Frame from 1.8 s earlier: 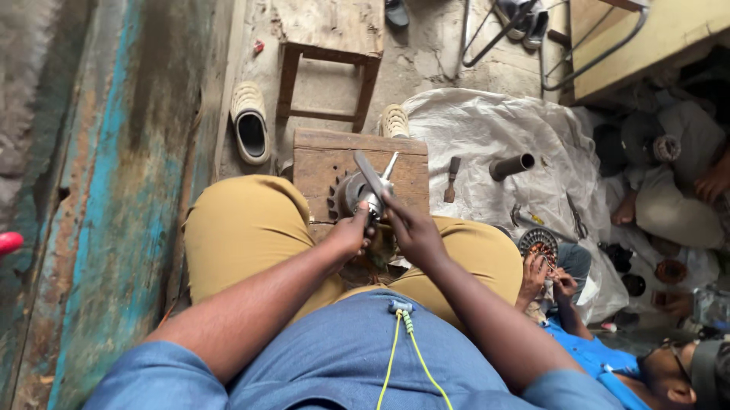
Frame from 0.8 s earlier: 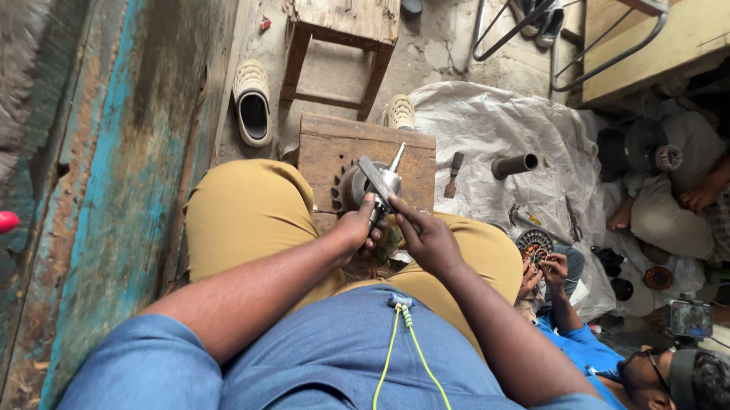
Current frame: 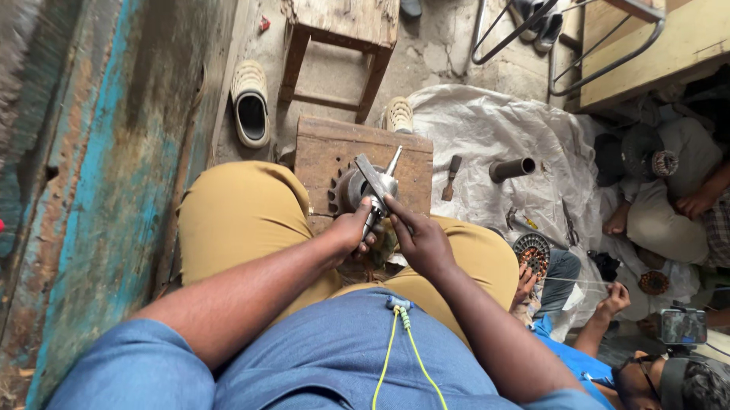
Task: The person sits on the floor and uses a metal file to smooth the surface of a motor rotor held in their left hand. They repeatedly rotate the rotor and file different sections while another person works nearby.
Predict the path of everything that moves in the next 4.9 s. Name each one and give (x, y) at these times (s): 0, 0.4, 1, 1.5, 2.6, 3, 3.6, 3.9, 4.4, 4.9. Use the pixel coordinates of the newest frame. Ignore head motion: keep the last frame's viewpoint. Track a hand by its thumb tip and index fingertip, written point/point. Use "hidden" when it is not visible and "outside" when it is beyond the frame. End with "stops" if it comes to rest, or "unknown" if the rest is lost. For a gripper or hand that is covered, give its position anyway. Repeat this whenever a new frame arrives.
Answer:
flat metal file: (376, 184) (375, 188) (379, 152) (379, 173) (381, 178) (384, 172) (381, 208) (380, 181) (381, 177) (382, 172)
right hand: (394, 214)/(388, 190) (390, 213)/(384, 188) (392, 189)/(388, 169) (393, 202)/(389, 181) (390, 213)/(386, 189) (391, 209)/(388, 185) (389, 246)/(389, 219) (382, 220)/(386, 194) (388, 211)/(387, 187) (390, 208)/(388, 184)

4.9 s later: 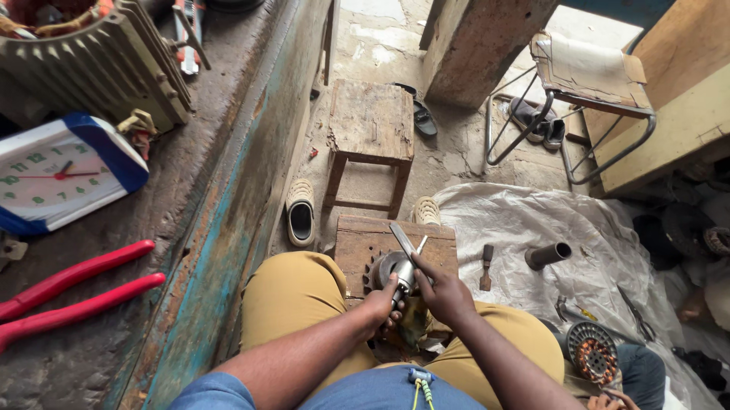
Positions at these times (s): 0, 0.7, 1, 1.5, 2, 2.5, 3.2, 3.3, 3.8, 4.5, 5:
flat metal file: (407, 247) (401, 268) (400, 263) (401, 266) (407, 249) (403, 252) (408, 254) (413, 249) (404, 246) (404, 274) (402, 249)
right hand: (417, 278)/(413, 258) (414, 297)/(408, 273) (415, 296)/(409, 272) (413, 299)/(408, 276) (413, 283)/(411, 262) (412, 286)/(407, 266) (415, 286)/(413, 267) (417, 277)/(417, 257) (412, 277)/(410, 256) (417, 313)/(415, 290) (412, 281)/(408, 260)

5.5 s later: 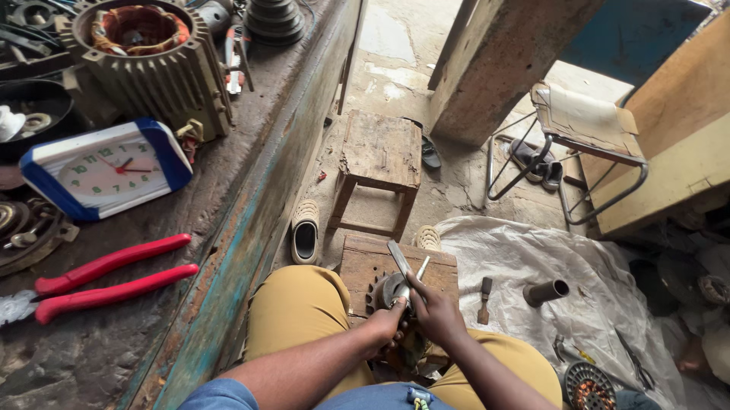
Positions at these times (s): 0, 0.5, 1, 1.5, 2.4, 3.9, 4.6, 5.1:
flat metal file: (403, 264) (406, 269) (405, 282) (409, 287) (406, 263) (400, 271) (411, 256) (409, 262)
right hand: (410, 292)/(406, 272) (415, 302)/(411, 279) (416, 313)/(411, 289) (420, 326)/(416, 301) (417, 294)/(412, 272) (410, 295)/(405, 276) (415, 279)/(412, 261) (416, 291)/(412, 271)

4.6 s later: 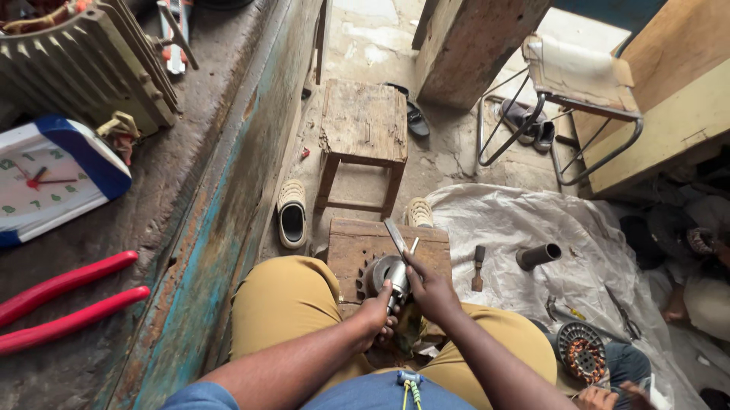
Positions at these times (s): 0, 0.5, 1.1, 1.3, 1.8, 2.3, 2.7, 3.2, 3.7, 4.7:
flat metal file: (400, 244) (399, 250) (389, 260) (389, 253) (395, 243) (399, 243) (397, 244) (401, 253) (397, 257) (396, 242)
right hand: (406, 269)/(403, 249) (407, 281)/(403, 260) (405, 297)/(399, 273) (403, 286)/(398, 263) (405, 274)/(401, 255) (408, 273)/(404, 253) (407, 275)/(404, 254) (413, 285)/(410, 263) (410, 291)/(405, 267) (406, 281)/(401, 260)

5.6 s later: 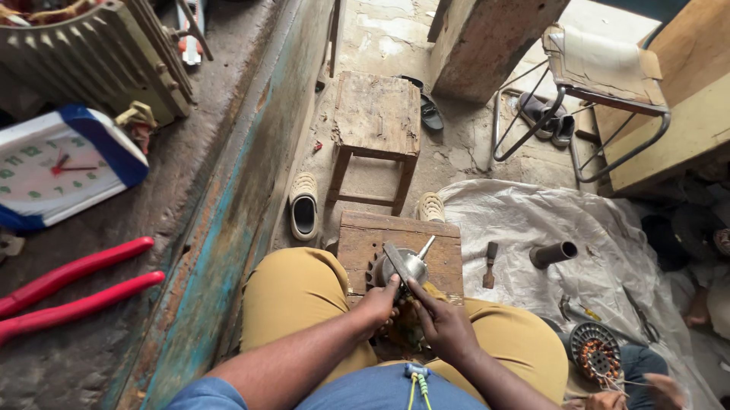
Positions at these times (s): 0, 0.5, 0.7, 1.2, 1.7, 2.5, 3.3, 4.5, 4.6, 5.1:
flat metal file: (401, 269) (418, 259) (429, 260) (415, 270) (403, 259) (410, 244) (432, 276) (460, 291) (457, 293) (449, 291)
silver motor rotor with shaft: (412, 268) (407, 275) (408, 271) (412, 269) (408, 271) (403, 269) (409, 277) (420, 281) (419, 281) (415, 276)
left hand: (395, 275)/(400, 302) (397, 281)/(400, 305) (395, 277)/(397, 303) (395, 278)/(398, 304) (385, 276)/(398, 306) (392, 279)/(399, 304) (399, 284)/(390, 306) (410, 319)/(426, 275) (408, 313)/(427, 272) (407, 304)/(425, 260)
right hand: (416, 295)/(409, 270) (426, 290)/(423, 266) (433, 291)/(431, 268) (422, 298)/(421, 272) (414, 293)/(411, 268) (420, 286)/(416, 263) (433, 308)/(438, 282) (453, 327)/(460, 300) (450, 326)/(458, 300) (445, 325)/(451, 301)

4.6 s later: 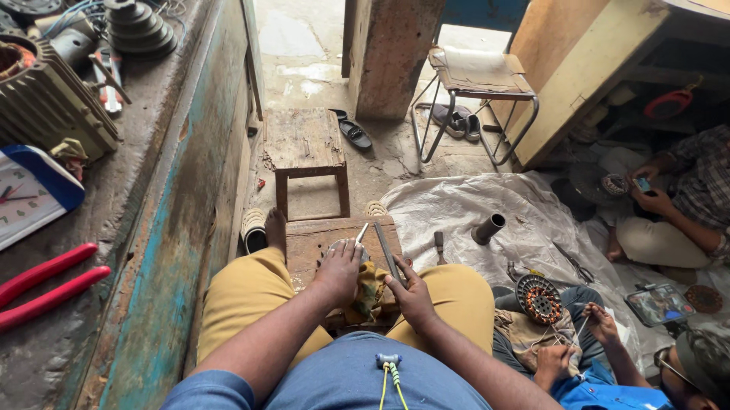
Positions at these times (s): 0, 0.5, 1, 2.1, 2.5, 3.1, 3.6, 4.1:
left hand: (351, 279)/(358, 241) (350, 274)/(355, 234) (355, 271)/(344, 232) (355, 271)/(329, 254) (338, 266)/(355, 286) (338, 265)/(327, 278) (342, 272)/(323, 266) (342, 273)/(325, 270)

